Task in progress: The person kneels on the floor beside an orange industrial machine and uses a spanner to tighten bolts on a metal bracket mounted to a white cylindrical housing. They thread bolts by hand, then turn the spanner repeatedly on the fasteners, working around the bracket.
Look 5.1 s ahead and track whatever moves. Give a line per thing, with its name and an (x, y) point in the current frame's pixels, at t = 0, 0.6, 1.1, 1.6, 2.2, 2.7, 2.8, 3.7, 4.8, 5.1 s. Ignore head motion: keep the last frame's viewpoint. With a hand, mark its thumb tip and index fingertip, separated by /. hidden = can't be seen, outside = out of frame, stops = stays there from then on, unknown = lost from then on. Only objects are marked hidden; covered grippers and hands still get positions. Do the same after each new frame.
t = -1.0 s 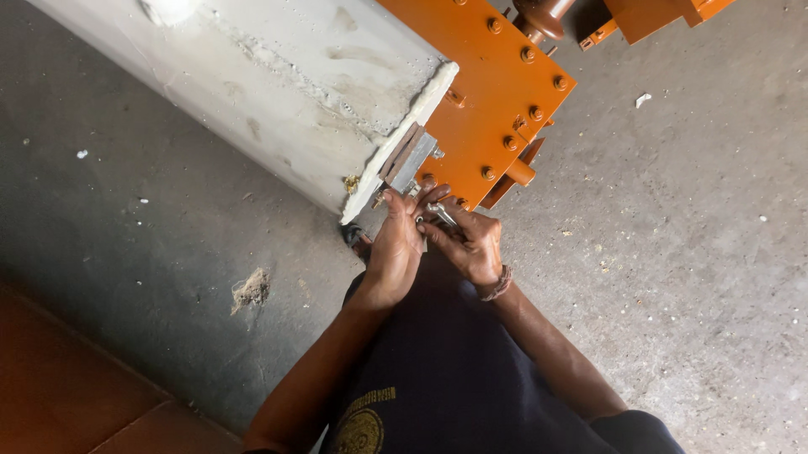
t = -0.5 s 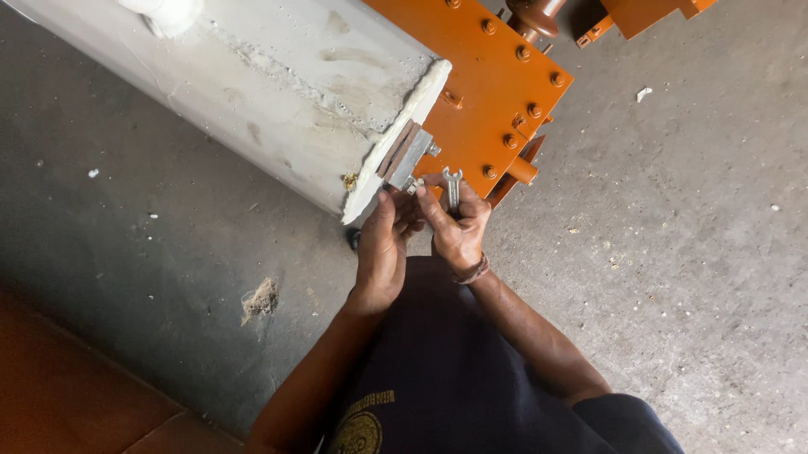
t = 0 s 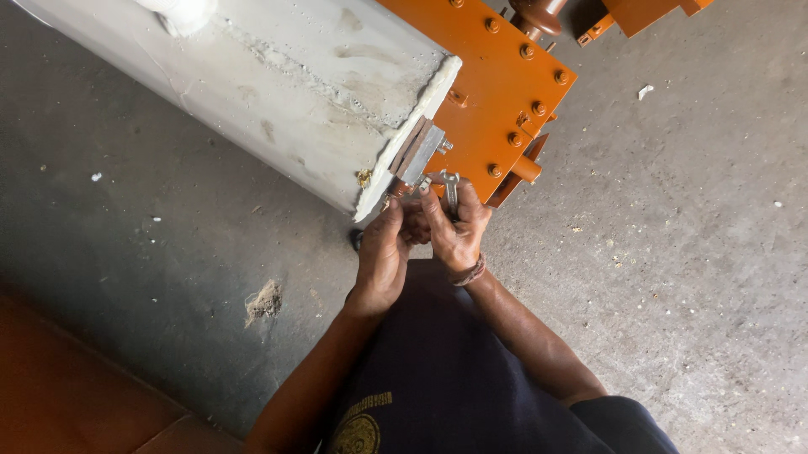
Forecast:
silver open-ended spanner: (452, 197) (449, 173) (501, 177) (516, 193) (450, 200) (453, 193) (453, 188) (459, 182) (456, 178) (450, 175)
left hand: (391, 204)/(424, 210) (414, 199)/(422, 184) (428, 186)/(430, 181) (431, 189)/(428, 179) (422, 197)/(429, 194) (419, 197)/(423, 183) (419, 197)/(422, 188) (420, 198)/(426, 183) (418, 189)/(428, 186) (413, 183)/(424, 175)
right hand: (425, 189)/(433, 178) (438, 174)/(428, 194) (477, 173)/(484, 197) (500, 192)/(492, 207) (441, 200)/(441, 201) (438, 198)/(444, 182) (441, 196)/(447, 176) (439, 197)/(446, 185) (433, 188)/(439, 185) (428, 186)/(440, 182)

